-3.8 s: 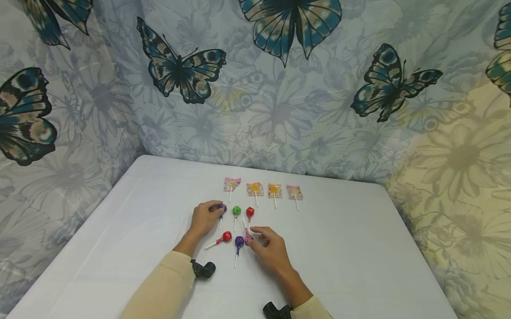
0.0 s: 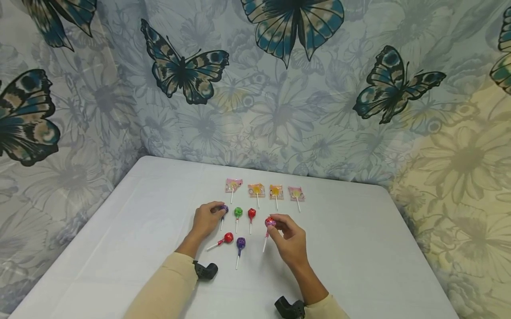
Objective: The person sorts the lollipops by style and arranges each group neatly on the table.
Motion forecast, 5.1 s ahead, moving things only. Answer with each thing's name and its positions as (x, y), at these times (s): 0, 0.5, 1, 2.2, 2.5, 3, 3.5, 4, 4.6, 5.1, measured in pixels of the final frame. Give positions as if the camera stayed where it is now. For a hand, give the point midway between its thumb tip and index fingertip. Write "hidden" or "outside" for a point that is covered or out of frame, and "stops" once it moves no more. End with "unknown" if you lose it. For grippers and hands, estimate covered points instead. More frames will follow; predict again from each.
pink round lollipop: (270, 224) (273, 216) (273, 211) (266, 214) stops
right hand: (276, 223) (280, 214) (279, 208) (273, 212) (272, 213) (271, 213) (272, 214) (272, 214) (274, 214) (280, 209)

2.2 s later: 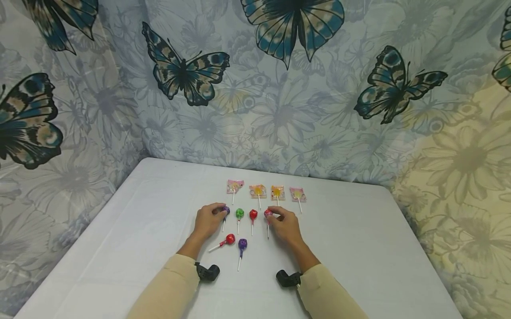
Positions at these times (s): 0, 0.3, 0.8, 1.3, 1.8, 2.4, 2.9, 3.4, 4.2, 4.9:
right hand: (275, 213) (273, 214) (273, 214) (274, 215) (274, 215) (276, 215) (281, 210) (279, 208) (264, 222) (254, 234)

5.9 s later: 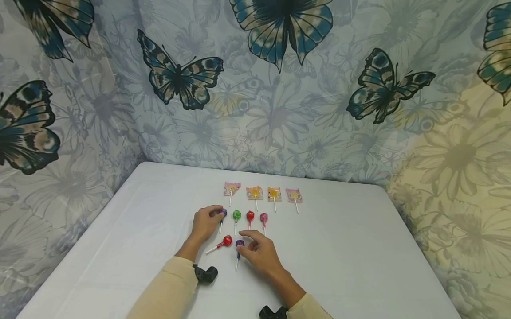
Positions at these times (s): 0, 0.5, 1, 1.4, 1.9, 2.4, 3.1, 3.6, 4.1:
purple round lollipop: (240, 245) (240, 245) (239, 245) (238, 246) (237, 246) (242, 240) (252, 230) (264, 224) (277, 216)
right hand: (245, 241) (244, 244) (244, 245) (244, 245) (241, 245) (247, 239) (257, 229) (270, 222) (283, 215)

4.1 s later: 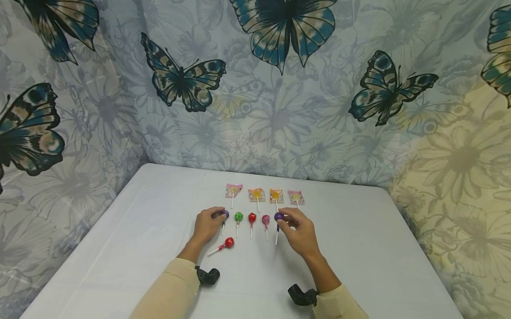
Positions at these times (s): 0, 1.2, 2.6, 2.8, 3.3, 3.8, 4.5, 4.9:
right hand: (285, 217) (286, 218) (288, 218) (289, 217) (288, 216) (277, 221) (253, 229) (241, 232)

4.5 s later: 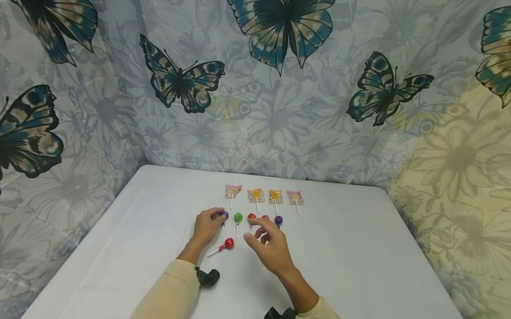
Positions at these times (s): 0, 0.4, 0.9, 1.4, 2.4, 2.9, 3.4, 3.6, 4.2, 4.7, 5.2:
red round lollipop: (228, 244) (228, 244) (228, 244) (228, 244) (232, 243) (244, 237) (263, 226) (268, 222) (288, 213) (294, 213) (294, 216)
right hand: (253, 230) (241, 233) (236, 237) (235, 240) (238, 241) (248, 234) (268, 223) (275, 219) (296, 212) (301, 210) (302, 213)

